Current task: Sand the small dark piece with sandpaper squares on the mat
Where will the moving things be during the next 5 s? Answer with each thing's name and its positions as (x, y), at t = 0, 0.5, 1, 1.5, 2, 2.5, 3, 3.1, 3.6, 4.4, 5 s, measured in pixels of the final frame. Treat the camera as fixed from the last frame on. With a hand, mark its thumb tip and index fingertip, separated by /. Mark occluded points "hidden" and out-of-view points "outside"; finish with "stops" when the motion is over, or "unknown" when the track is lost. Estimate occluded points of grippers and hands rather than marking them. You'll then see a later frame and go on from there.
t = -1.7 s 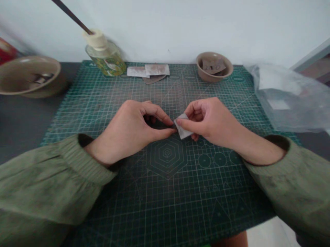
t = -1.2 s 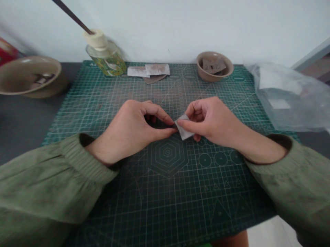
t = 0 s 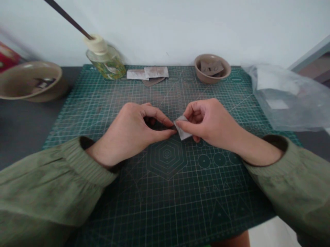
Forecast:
right hand: (173, 130)/(185, 128) (174, 129)/(184, 128) (173, 128)/(181, 129) (174, 127)/(183, 128) (174, 127)/(184, 129) (176, 128)/(185, 129) (177, 129)/(184, 130) (177, 130)/(184, 130) stops

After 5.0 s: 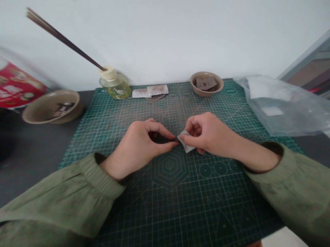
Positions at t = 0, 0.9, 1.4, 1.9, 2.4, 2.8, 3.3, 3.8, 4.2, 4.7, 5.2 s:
folded grey sandpaper with blue backing: (186, 141) (189, 134) (190, 130) (191, 128) (190, 128) (191, 128) (189, 133) (184, 140) stops
small dark piece: (176, 140) (176, 138) (179, 142) (179, 142) (178, 141) (178, 150) (176, 140) stops
left hand: (176, 142)/(173, 140) (174, 142)/(174, 138) (180, 151)/(184, 142) (182, 160)/(186, 150) (177, 145)/(177, 141) (182, 162)/(185, 152) (177, 143)/(174, 138) (176, 144)/(172, 142) stops
right hand: (181, 140)/(186, 140) (182, 135)/(191, 134) (181, 131)/(192, 130) (180, 128)/(194, 128) (180, 128)/(194, 128) (181, 128)/(193, 128) (177, 134)/(190, 133) (179, 142)/(187, 140) stops

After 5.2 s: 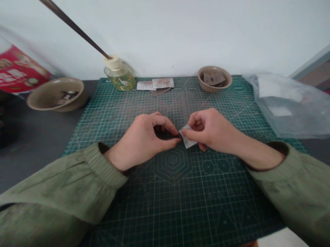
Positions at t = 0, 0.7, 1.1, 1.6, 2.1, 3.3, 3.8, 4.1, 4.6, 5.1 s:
folded grey sandpaper with blue backing: (188, 137) (190, 140) (196, 129) (191, 133) (190, 137) (194, 133) (194, 133) (193, 137) (194, 131) (199, 118)
small dark piece: (179, 137) (180, 137) (181, 137) (181, 136) (181, 136) (181, 136) (181, 134) (181, 135) (180, 133) (180, 127)
left hand: (180, 140)/(178, 137) (180, 140)/(178, 136) (181, 140)/(178, 137) (181, 140)/(179, 136) (181, 140)/(178, 137) (181, 140)/(177, 137) (179, 138)/(180, 134) (178, 139)/(181, 135) (178, 137)/(181, 133) (180, 132)/(178, 127)
right hand: (184, 137)/(192, 137) (182, 139)/(190, 137) (188, 131)/(199, 130) (185, 134)/(194, 133) (184, 138)/(192, 137) (188, 133)/(197, 133) (186, 134)/(196, 133) (184, 140)/(194, 135) (187, 131)/(194, 130) (191, 114)/(197, 116)

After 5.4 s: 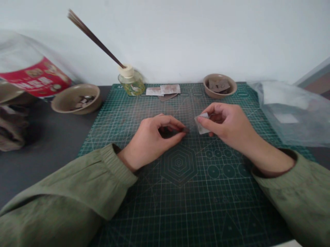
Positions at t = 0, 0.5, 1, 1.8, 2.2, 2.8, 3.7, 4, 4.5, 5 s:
folded grey sandpaper with blue backing: (203, 123) (192, 125) (192, 125) (189, 121) (191, 117) (189, 117) (185, 115) (185, 117) (185, 116) (183, 114)
left hand: (185, 135)/(184, 130) (192, 137)/(187, 123) (194, 139)/(188, 126) (187, 127)/(183, 120) (186, 123)/(182, 117) (184, 122)/(179, 117) (183, 121)/(184, 124) (181, 121)/(180, 131) (185, 122)/(182, 127) (185, 123)/(181, 125)
right hand: (196, 119)/(201, 122) (189, 129)/(195, 122) (187, 136)/(195, 123) (188, 133)/(191, 119) (201, 113)/(201, 110) (200, 113)/(200, 109) (195, 119)/(198, 113) (194, 120)/(197, 114) (196, 118)/(199, 113) (196, 117)/(198, 112)

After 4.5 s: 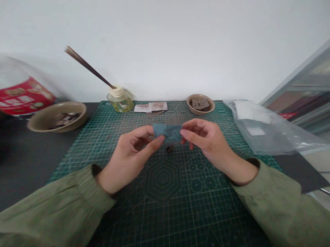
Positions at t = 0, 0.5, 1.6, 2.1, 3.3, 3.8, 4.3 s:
folded grey sandpaper with blue backing: (168, 133) (166, 132) (167, 132) (168, 131) (170, 132) (169, 139) (170, 144)
right hand: (176, 135)/(181, 130) (177, 134)/(180, 129) (178, 134)/(182, 129) (177, 134)/(181, 129) (173, 140)/(178, 132) (172, 143)/(175, 136) (172, 138)/(171, 138)

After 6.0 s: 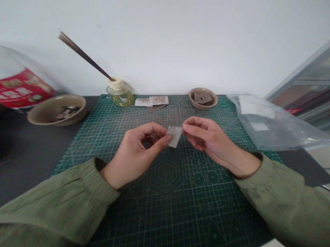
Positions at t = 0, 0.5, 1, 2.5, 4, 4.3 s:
folded grey sandpaper with blue backing: (174, 136) (168, 130) (165, 127) (164, 126) (173, 127) (173, 126)
left hand: (173, 138)/(168, 139) (169, 132)/(164, 132) (166, 129)/(161, 129) (163, 126)/(161, 129) (167, 129)/(168, 139) (167, 128)/(169, 139)
right hand: (182, 123)/(185, 128) (187, 120)/(186, 124) (192, 120)/(190, 123) (178, 89)/(179, 89) (183, 130)/(180, 127) (183, 126)/(181, 121)

